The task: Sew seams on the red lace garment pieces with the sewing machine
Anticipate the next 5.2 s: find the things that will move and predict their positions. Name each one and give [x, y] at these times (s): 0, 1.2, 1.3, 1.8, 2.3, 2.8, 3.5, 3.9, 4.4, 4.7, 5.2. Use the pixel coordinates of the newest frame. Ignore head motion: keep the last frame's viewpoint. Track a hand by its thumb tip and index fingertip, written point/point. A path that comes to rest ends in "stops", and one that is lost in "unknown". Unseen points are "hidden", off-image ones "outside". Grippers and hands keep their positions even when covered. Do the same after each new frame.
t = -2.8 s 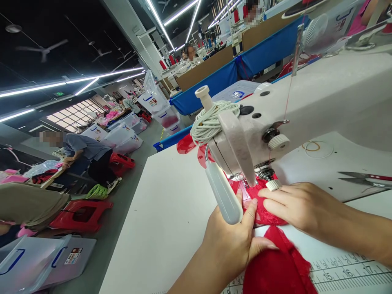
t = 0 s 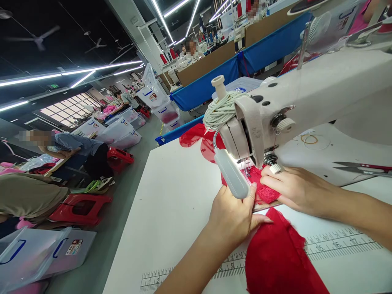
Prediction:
red lace and mesh cup piece: [258, 185] [257, 183] [257, 184] [257, 181] [255, 177] [256, 179] [256, 178] [255, 176] [255, 175] [257, 177] [257, 181]
left hand: [276, 220]/[254, 185] [284, 225]/[255, 185] [283, 224]/[255, 184] [265, 204]/[255, 181] [238, 187]/[251, 184] [251, 189]/[255, 191] [248, 190]/[257, 192] [249, 185]/[255, 188] [253, 190]/[258, 191] [255, 191]/[256, 196] [277, 218]/[260, 204]
right hand: [283, 187]/[277, 194] [276, 183]/[276, 191] [274, 182]/[275, 190] [271, 180]/[270, 185] [263, 187]/[267, 193] [272, 181]/[263, 183] [263, 184]/[261, 186] [263, 186]/[258, 186] [263, 185]/[261, 189] unknown

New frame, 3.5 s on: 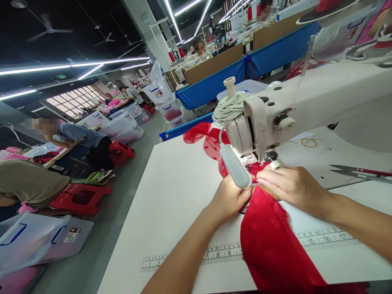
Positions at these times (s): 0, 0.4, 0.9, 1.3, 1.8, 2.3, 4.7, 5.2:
left hand: [248, 185]/[256, 187] [249, 181]/[254, 183] [252, 185]/[257, 186] [254, 186]/[254, 191] [273, 209]/[258, 198] [285, 228]/[261, 188] [290, 229]/[257, 184] [289, 228]/[256, 181]

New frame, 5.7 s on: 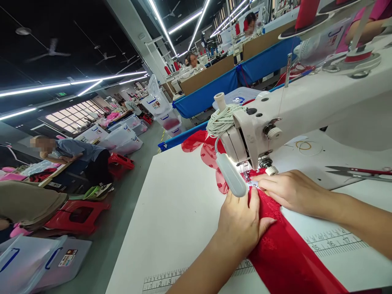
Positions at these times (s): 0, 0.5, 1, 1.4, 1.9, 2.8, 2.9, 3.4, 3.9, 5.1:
red lace and mesh cup piece: [250, 176] [221, 172] [220, 175] [214, 166] stops
red lace and mesh cup piece: [284, 249] [284, 249] [284, 249] [284, 249] [291, 276] [298, 262] [300, 258] [289, 256] [308, 264] [294, 235]
left hand: [277, 221]/[256, 189] [248, 209]/[252, 193] [216, 162]/[215, 153] [226, 203]/[227, 199] [272, 254]/[261, 261] [259, 242]/[261, 232] [264, 248]/[258, 250] [272, 213]/[265, 226] [263, 233]/[269, 221] [273, 219]/[255, 196]
right hand: [266, 186]/[256, 189] [266, 187]/[263, 195] [268, 172]/[254, 177] [269, 172]/[263, 178] [295, 273]/[275, 248] [303, 219]/[277, 214] [301, 220]/[291, 211] [293, 251]/[282, 238] [292, 199]/[280, 200] [275, 194]/[254, 191]

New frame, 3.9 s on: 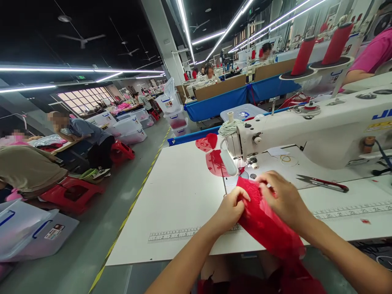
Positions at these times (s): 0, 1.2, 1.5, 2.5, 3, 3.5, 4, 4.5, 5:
red lace and mesh cup piece: [265, 219] [260, 203] [260, 203] [262, 205] [261, 204] stops
left hand: [243, 207]/[248, 200] [250, 196]/[242, 185] [250, 197]/[241, 181] [249, 197]/[241, 179] [244, 196]/[241, 181] [247, 198]/[244, 187] [249, 206]/[244, 185] [252, 207]/[245, 184] [253, 206]/[243, 182]
right hand: [264, 184]/[257, 186] [256, 185]/[242, 182] [255, 185]/[243, 183] [255, 183]/[244, 183] [249, 184]/[242, 182] [258, 186]/[249, 192] unknown

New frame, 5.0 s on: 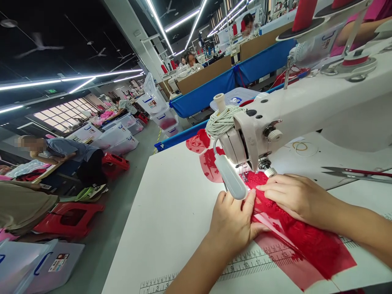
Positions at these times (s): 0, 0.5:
right hand: [273, 194]/[274, 205] [273, 194]/[259, 196]

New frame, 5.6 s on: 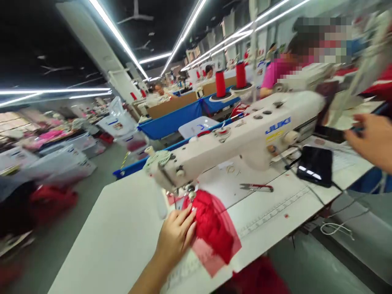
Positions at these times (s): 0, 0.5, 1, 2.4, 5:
red lace and mesh cup piece: [211, 227] [222, 220] [217, 221] [222, 220] [208, 218]
left hand: [191, 224]/[195, 214] [192, 231]/[196, 218] [188, 278]/[196, 258] outside [195, 247]/[192, 258]

